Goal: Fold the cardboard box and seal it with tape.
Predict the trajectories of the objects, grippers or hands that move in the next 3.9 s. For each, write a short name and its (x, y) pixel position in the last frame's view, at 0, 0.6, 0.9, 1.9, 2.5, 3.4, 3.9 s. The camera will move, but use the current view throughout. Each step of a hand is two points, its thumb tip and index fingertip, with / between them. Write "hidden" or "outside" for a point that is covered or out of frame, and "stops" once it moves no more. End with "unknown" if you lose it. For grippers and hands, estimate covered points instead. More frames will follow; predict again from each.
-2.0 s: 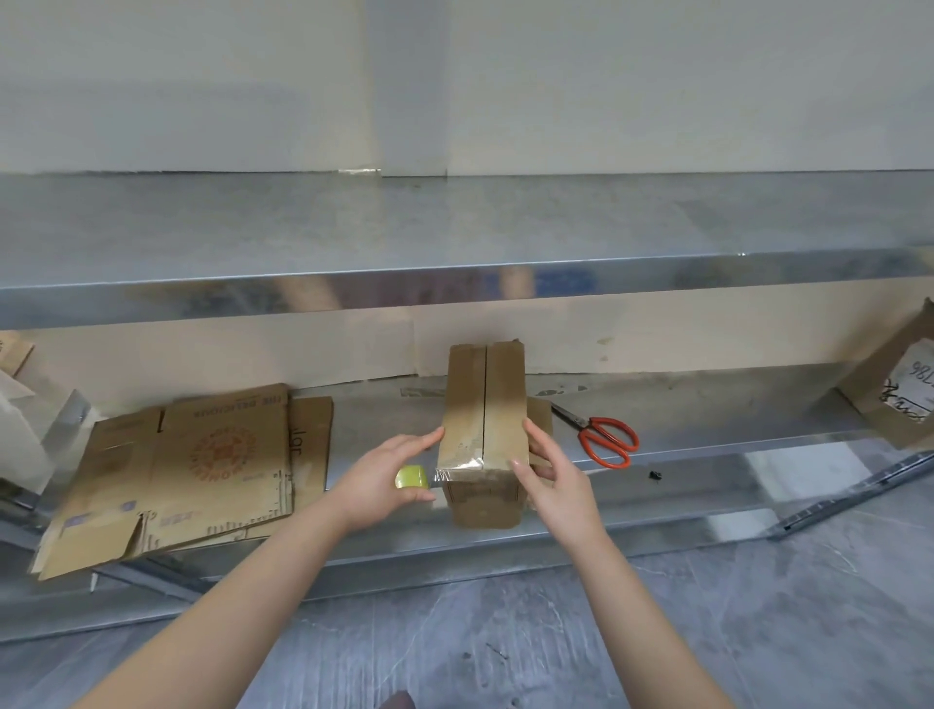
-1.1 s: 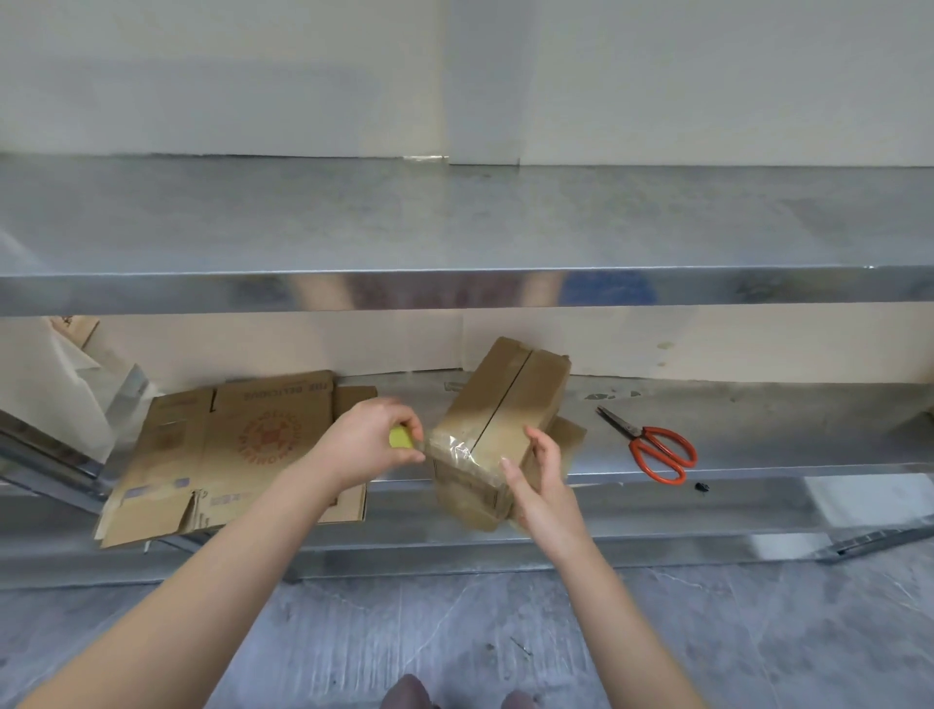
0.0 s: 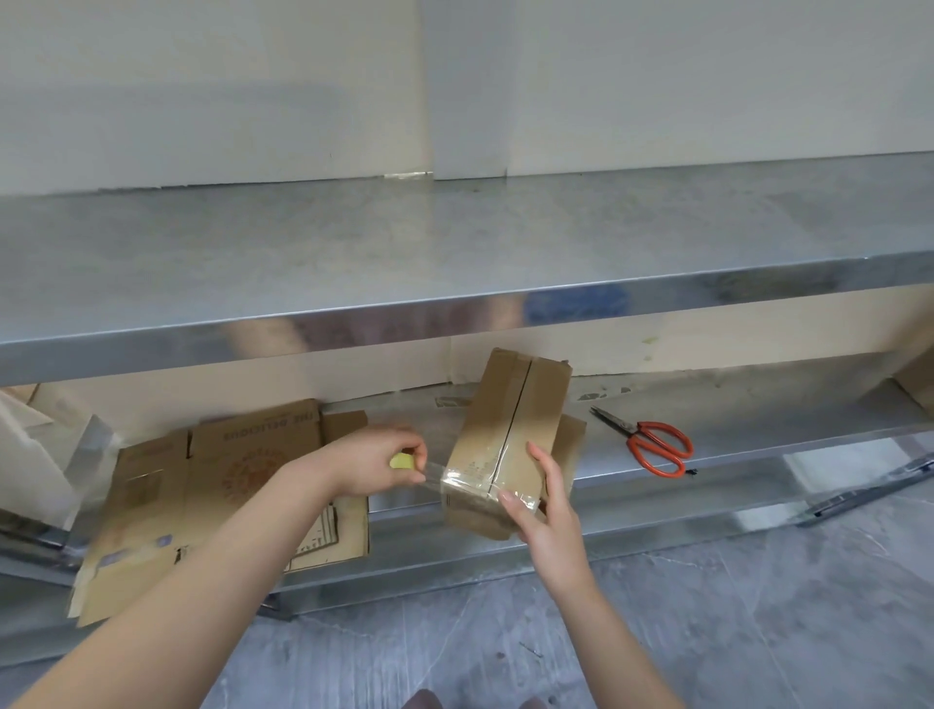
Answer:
yellow roll of clear tape: (403, 460) (397, 496) (423, 482) (435, 509) (435, 509) (439, 516) (435, 521)
red-handled scissors: (648, 440) (648, 440) (648, 440) (648, 440) (639, 438) (603, 642) (486, 611)
left hand: (423, 477)/(421, 470) (426, 491)/(425, 488) (444, 489)/(455, 454) (464, 508)/(463, 457) (458, 511)/(457, 503) (464, 511)/(456, 505) (444, 495)/(456, 499)
right hand: (499, 488)/(524, 441) (504, 492)/(528, 441) (522, 483)/(536, 429) (586, 473)/(576, 433) (668, 475)/(676, 457) (583, 663)/(610, 656) (472, 615)/(494, 633)

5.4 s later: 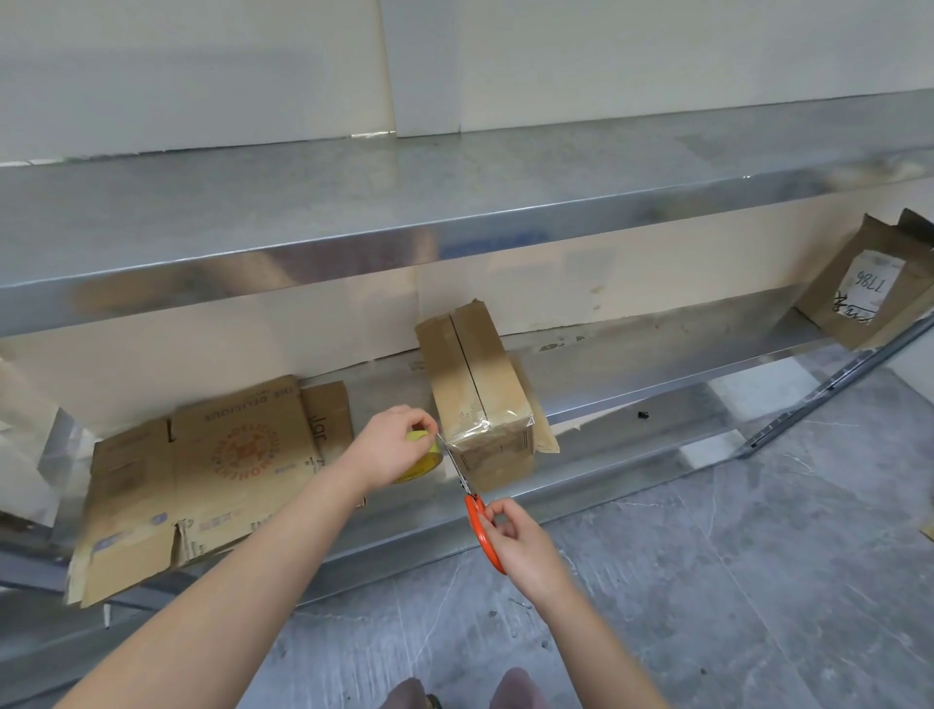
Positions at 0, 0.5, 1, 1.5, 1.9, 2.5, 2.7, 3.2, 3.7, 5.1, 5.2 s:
small brown cardboard box: (479, 390) (479, 390) (479, 390) (479, 390) (479, 390) (500, 385) (499, 384) (491, 384) (483, 377) stops
yellow roll of clear tape: (420, 453) (419, 446) (423, 442) (430, 441) (444, 434) (444, 455) (378, 460) (419, 440) (394, 438) (295, 436) (312, 431)
red-handled scissors: (474, 509) (492, 492) (612, 476) (573, 381) (572, 372) stops
left hand: (431, 430)/(442, 430) (439, 431)/(435, 432) (447, 427)/(440, 430) (461, 423)/(445, 431) (478, 420)/(463, 427) (467, 433)/(459, 439) (402, 436)/(396, 442) (436, 431)/(435, 417) (414, 441)/(413, 424) (336, 456)/(316, 452) (341, 479)/(321, 467)
right hand: (477, 511)/(483, 526) (486, 500)/(504, 500) (602, 482)/(612, 467) (578, 396)/(588, 375) (586, 419)/(580, 389) (533, 396)/(535, 365) (533, 394)/(535, 363) (531, 397)/(538, 358) (465, 417)/(459, 394) (400, 448)/(392, 456) (409, 441)/(402, 446)

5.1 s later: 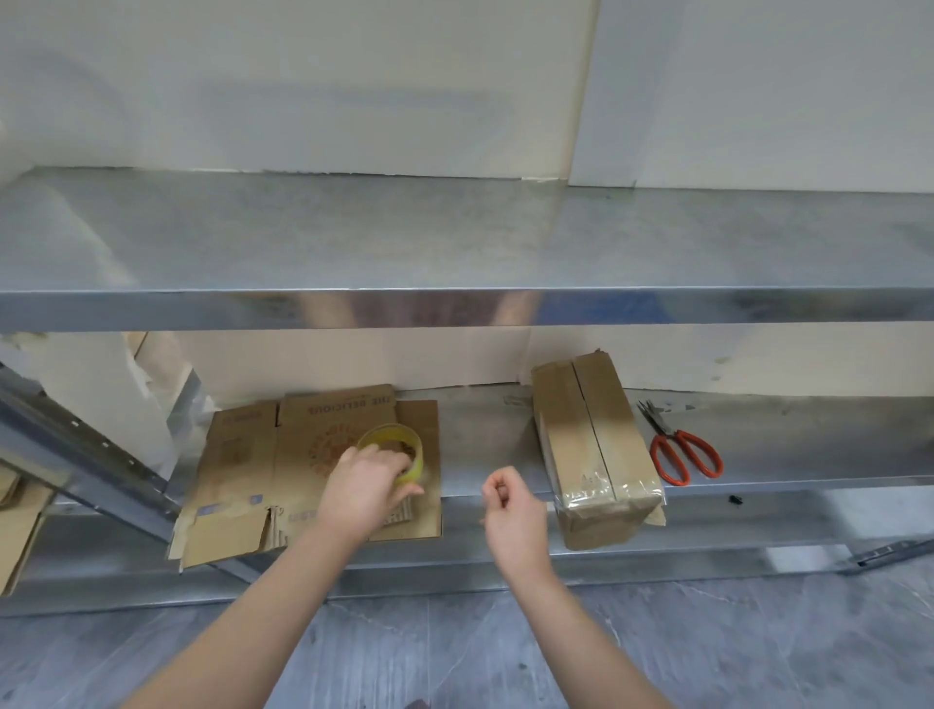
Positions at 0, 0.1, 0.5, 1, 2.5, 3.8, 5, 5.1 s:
small brown cardboard box: (594, 446) (594, 446) (594, 446) (594, 446) (622, 451) (631, 480) (627, 504) (612, 500)
yellow roll of clear tape: (391, 453) (405, 450) (421, 446) stops
left hand: (428, 485)/(408, 475) (425, 506)/(408, 490) (438, 486)/(429, 462) (442, 494)/(440, 448) (614, 495)/(587, 459) (622, 484)/(568, 427) (597, 497)/(558, 475) (577, 496)/(539, 478)
right hand: (491, 491)/(484, 499) (499, 484)/(491, 489) (487, 478)/(493, 472) (445, 498)/(456, 463) (664, 496)/(658, 471) (656, 468)/(663, 438) (622, 480)/(631, 435) (607, 503)/(607, 438)

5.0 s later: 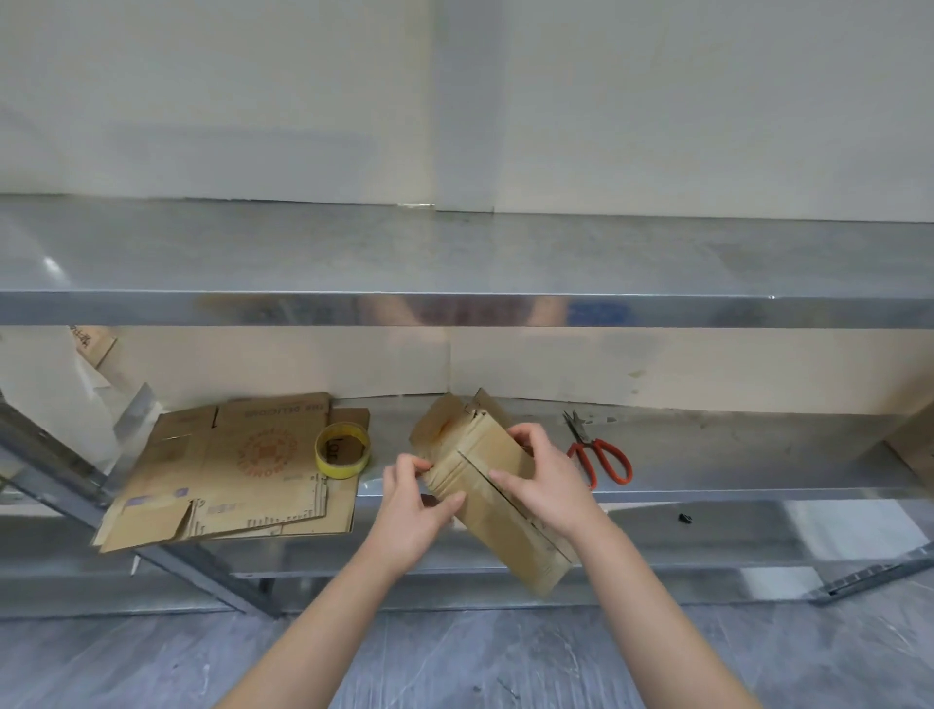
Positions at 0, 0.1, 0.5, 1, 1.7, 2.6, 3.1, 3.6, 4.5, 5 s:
small brown cardboard box: (496, 497) (488, 494) (482, 483) (487, 473) (474, 439) (491, 430) (507, 439) (495, 448) (494, 424) (503, 423)
left hand: (465, 489)/(435, 469) (452, 489)/(421, 471) (443, 473)/(437, 404) (451, 467)/(453, 402) (433, 465)/(406, 402) (472, 474)/(435, 439) (507, 502)/(478, 419) (470, 503)/(468, 438) (479, 453)/(467, 400) (471, 469)/(469, 412)
right hand: (489, 473)/(506, 434) (477, 496)/(488, 437) (472, 470)/(501, 429) (516, 483)/(576, 450) (516, 470)/(553, 405) (486, 473)/(536, 426) (514, 477)/(545, 418) (496, 501)/(532, 446) (502, 447)/(529, 405) (506, 467)/(523, 421)

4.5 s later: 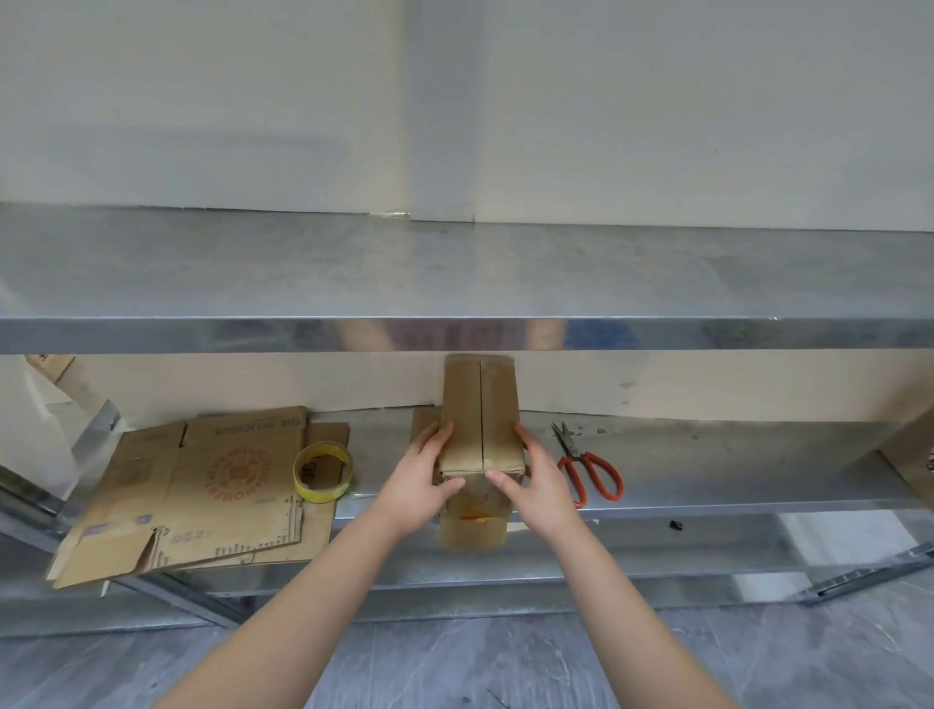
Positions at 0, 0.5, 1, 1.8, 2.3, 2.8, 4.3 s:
yellow roll of clear tape: (323, 472) (323, 472) (323, 472) (319, 481) (313, 487) (293, 470) (430, 478)
left hand: (462, 476)/(449, 419) (452, 496)/(451, 433) (307, 522)/(312, 466) (292, 527)/(297, 511) (302, 530)/(299, 516) (287, 497)/(291, 488) (455, 490)/(450, 459)
right hand: (487, 469)/(516, 423) (490, 494)/(508, 444) (349, 528)/(357, 478) (383, 502)/(377, 479) (397, 497)/(389, 485) (363, 484)/(369, 486) (556, 499)/(560, 506)

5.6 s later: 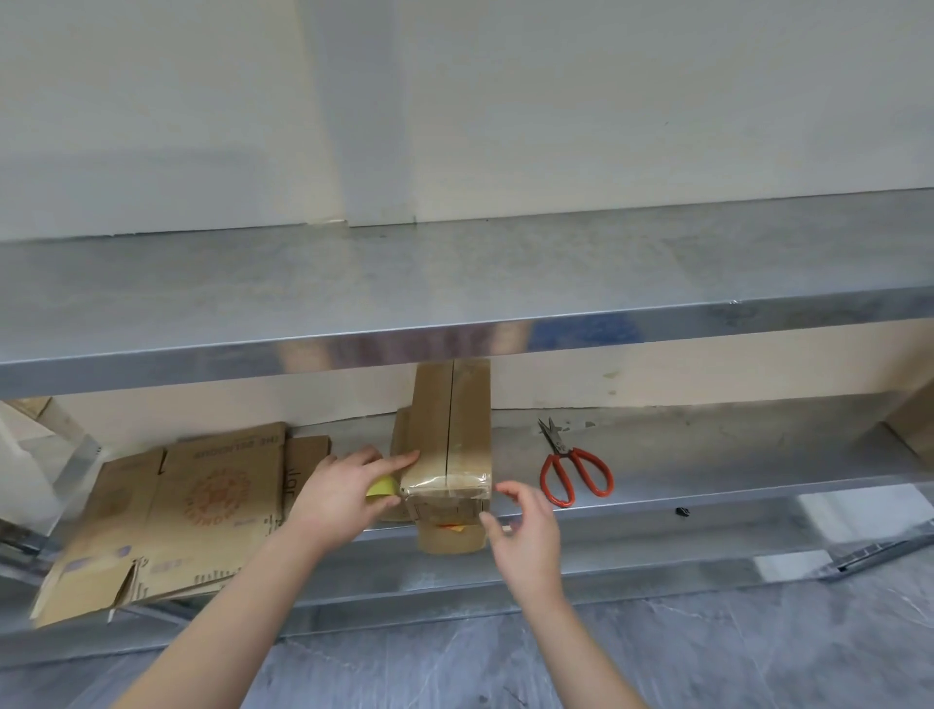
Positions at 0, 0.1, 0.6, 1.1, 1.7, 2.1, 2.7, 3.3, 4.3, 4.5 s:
yellow roll of clear tape: (382, 487) (384, 482) (366, 496) (362, 496) (355, 493) (362, 493) (353, 500) (349, 509) (351, 502) (350, 501)
red-handled scissors: (569, 463) (569, 463) (569, 463) (569, 463) (569, 463) (564, 462) (570, 478) (447, 618) (398, 569) (399, 571)
left hand: (404, 492)/(418, 445) (406, 488)/(420, 442) (394, 495)/(394, 467) (387, 495)/(382, 478) (383, 494)/(376, 476) stops
right hand: (481, 514)/(493, 488) (482, 519)/(491, 489) (464, 477)/(482, 434) (463, 477)/(481, 435) (473, 471)/(481, 435) (569, 485)/(583, 466) (587, 497)/(595, 491) (423, 660)/(453, 618) (388, 578)/(386, 578) (395, 587)/(389, 585)

